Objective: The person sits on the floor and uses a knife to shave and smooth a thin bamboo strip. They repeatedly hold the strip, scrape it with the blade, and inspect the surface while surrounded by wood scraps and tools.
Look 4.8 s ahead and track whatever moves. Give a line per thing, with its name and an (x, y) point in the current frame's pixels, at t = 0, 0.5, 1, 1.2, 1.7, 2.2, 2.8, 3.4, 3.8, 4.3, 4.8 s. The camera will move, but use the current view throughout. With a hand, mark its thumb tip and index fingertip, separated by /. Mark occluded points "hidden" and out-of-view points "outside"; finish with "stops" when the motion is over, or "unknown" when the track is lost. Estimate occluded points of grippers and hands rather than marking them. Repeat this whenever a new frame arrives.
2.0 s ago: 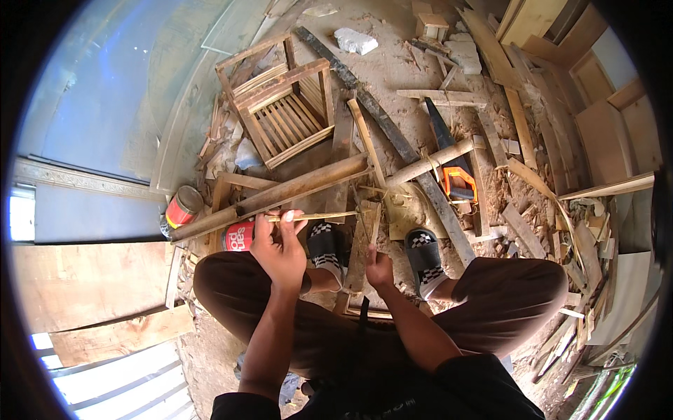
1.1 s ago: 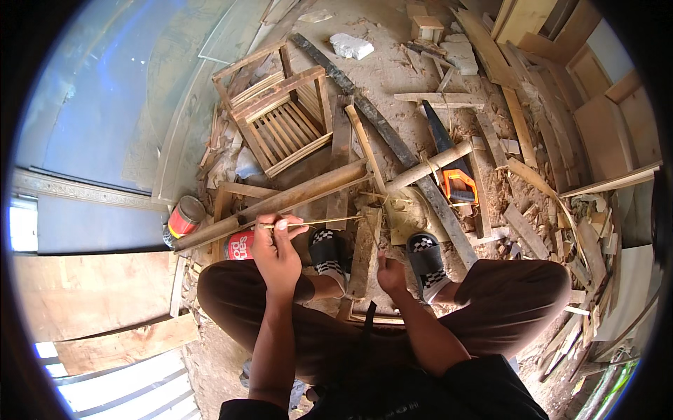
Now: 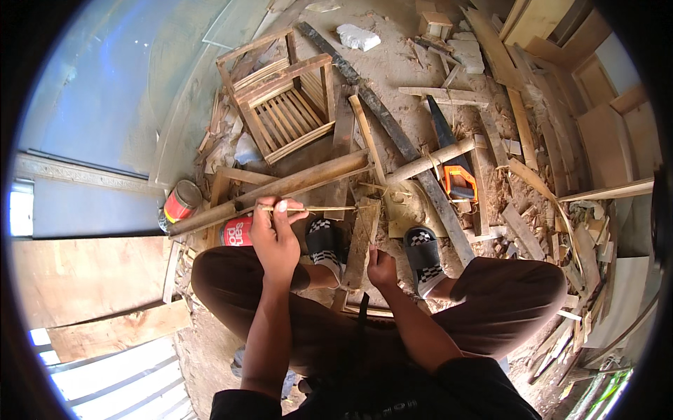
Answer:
thin bamboo strip: (314, 209) (313, 208) (317, 214) (323, 212) (314, 212) (320, 209) (304, 211) (265, 238) (286, 228) (315, 211) (331, 205)
long knife with wooden handle: (372, 233) (377, 236) (339, 222) (383, 232) (373, 232) (381, 230) (385, 208) (372, 201) (389, 200) (392, 190) (404, 192)
left hand: (279, 202)/(286, 201) (273, 199)/(282, 198) (281, 210)/(289, 206) (288, 210)/(296, 206) (283, 209)/(291, 206) (286, 203)/(296, 201) (256, 201)/(271, 193) (214, 243)/(225, 230) (232, 232)/(243, 219) (255, 218)/(267, 204) (274, 204)/(287, 191)
right hand: (373, 247)/(374, 263) (381, 247)/(383, 264) (357, 245)/(358, 255) (386, 246)/(387, 265) (375, 241)/(376, 260) (381, 244)/(382, 261) (392, 233)/(383, 255) (384, 233)/(369, 254) (398, 225)/(379, 242) (403, 214)/(384, 233) (417, 215)/(398, 237)

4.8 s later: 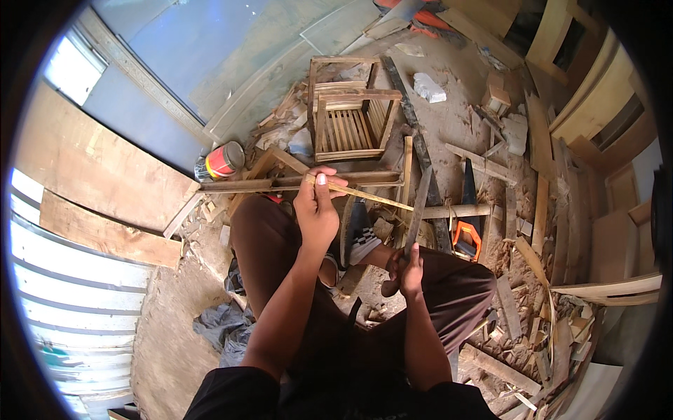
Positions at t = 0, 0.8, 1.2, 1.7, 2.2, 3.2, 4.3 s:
thin bamboo strip: (361, 194) (355, 195) (345, 201) (340, 175) (350, 128) (370, 125) (455, 154)
long knife with wooden handle: (415, 222) (419, 237) (403, 242) (457, 232) (494, 169) (483, 171) (474, 188)
left hand: (321, 174)/(333, 172) (310, 183)/(323, 182) (323, 193)/(332, 193) (229, 188)/(249, 182) (239, 99)/(253, 99) (325, 100)/(319, 108) (414, 175)/(417, 180)
right hand: (419, 244)/(397, 258) (422, 264)/(402, 279) (407, 262)/(394, 285) (444, 245)/(427, 258) (487, 171)/(467, 179) (460, 169)/(455, 175) (461, 181)/(449, 194)

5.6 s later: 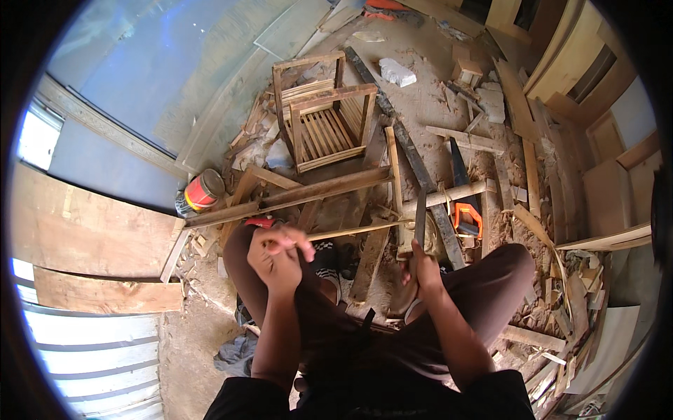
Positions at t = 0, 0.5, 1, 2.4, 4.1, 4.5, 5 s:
thin bamboo strip: (345, 232) (342, 233) (351, 231) (359, 217) (347, 228) (349, 224) (351, 224)
long knife with wooden handle: (419, 237) (395, 259) (340, 238) (396, 270) (372, 254) (380, 261) (384, 260)
left hand: (268, 244)/(286, 237) (310, 235)/(317, 237) (312, 232)/(319, 234) (330, 204)/(340, 211) (300, 224)/(324, 226) (304, 223)/(330, 225) (301, 228)/(331, 230)
right hand: (416, 240)/(401, 257) (400, 281)/(402, 273) (359, 277)/(357, 252) (395, 276)/(396, 273) (379, 274)/(379, 265) (382, 271)/(383, 261) (383, 271)/(385, 261)

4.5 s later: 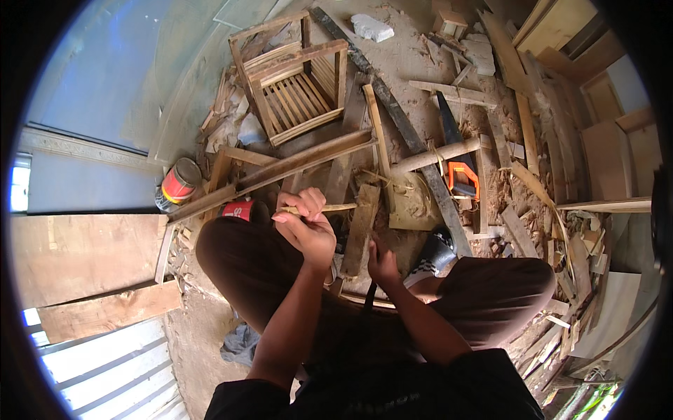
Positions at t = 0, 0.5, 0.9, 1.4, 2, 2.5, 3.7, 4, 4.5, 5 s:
long knife with wooden handle: (371, 233) (377, 232) (378, 232) (377, 228) (376, 227) (376, 227) (364, 225) (352, 213) (378, 223) (382, 224)
left hand: (271, 215)/(304, 210) (269, 221)/(306, 216) (274, 221)/(311, 217) (270, 224)/(303, 218) (259, 222)/(294, 214) (257, 223)/(292, 216) (250, 231)/(293, 233) (252, 231)/(296, 233) (253, 228)/(296, 230) (256, 226)/(298, 231)
right hand: (375, 244)/(375, 233) (376, 243)/(377, 232) (377, 242)/(379, 233) (379, 241)/(378, 232) (378, 239)/(378, 231) (378, 242)/(379, 237) (366, 237)/(365, 233) (364, 235)/(360, 231) (378, 236)/(376, 242) (377, 239)/(376, 241)

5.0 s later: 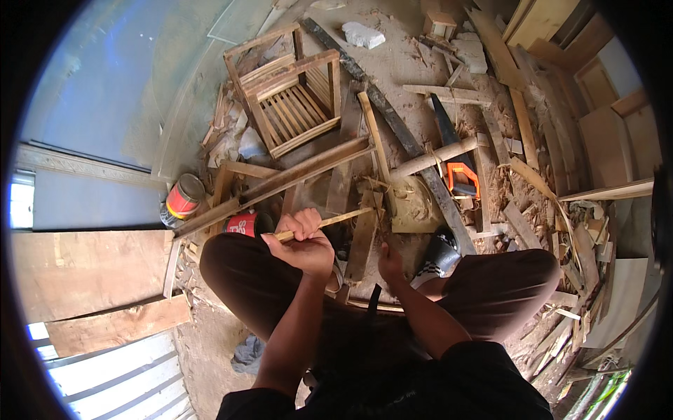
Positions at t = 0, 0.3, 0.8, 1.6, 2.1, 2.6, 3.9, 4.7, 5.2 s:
thin bamboo strip: (328, 222) (305, 220) (311, 218) (302, 173) (309, 135) (331, 151) (371, 111) (359, 132) (379, 157)
long knife with wooden handle: (380, 229) (376, 229) (411, 196) (444, 190) (398, 202) (391, 206) (334, 204) (353, 184) (458, 144)
left hand: (254, 239)/(294, 241) (220, 238)/(260, 236) (183, 258)/(211, 258) (315, 204)/(323, 185) (345, 206)/(348, 191) (334, 209)/(348, 194) (353, 208)/(353, 197) (339, 223)/(341, 210) (332, 251)/(337, 238)
right hand: (376, 244)/(376, 246) (379, 245)/(382, 248) (420, 201)/(396, 206) (421, 202)/(418, 200) (365, 239)/(364, 235) (364, 251)/(359, 243) (383, 219)/(369, 202) (401, 191)/(392, 172) (465, 166)/(465, 147)

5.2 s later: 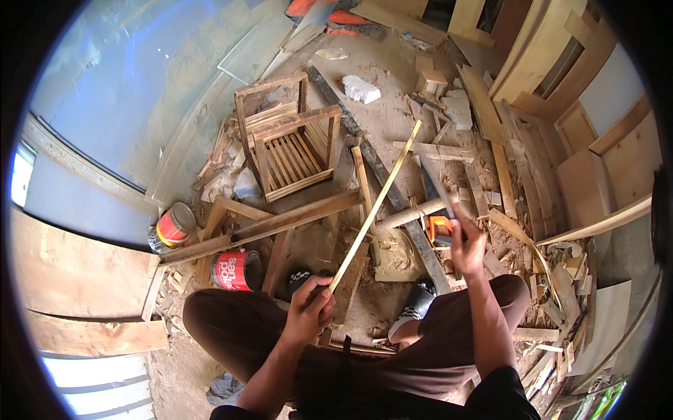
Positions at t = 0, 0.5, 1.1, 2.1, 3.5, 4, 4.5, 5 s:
thin bamboo strip: (374, 210) (367, 186) (377, 225) (419, 202) (390, 198) (377, 196) (374, 206) (368, 206)
long knife with wooden handle: (445, 201) (326, 263) (498, 194) (469, 164) (363, 210) (336, 248) (396, 194) (357, 232)
left hand: (326, 292)/(331, 281) (334, 282)/(340, 270) (316, 320)/(326, 307) (355, 299)/(361, 287) (358, 260)/(363, 250) (344, 266)/(346, 250) (343, 273)/(346, 255) (341, 271)/(343, 254)
right hand: (450, 220)/(450, 203) (370, 278)/(359, 259) (493, 194)/(493, 183) (456, 160)/(444, 162) (394, 245)/(387, 222) (388, 250)/(373, 232) (408, 225)/(399, 205) (395, 244)/(385, 225)

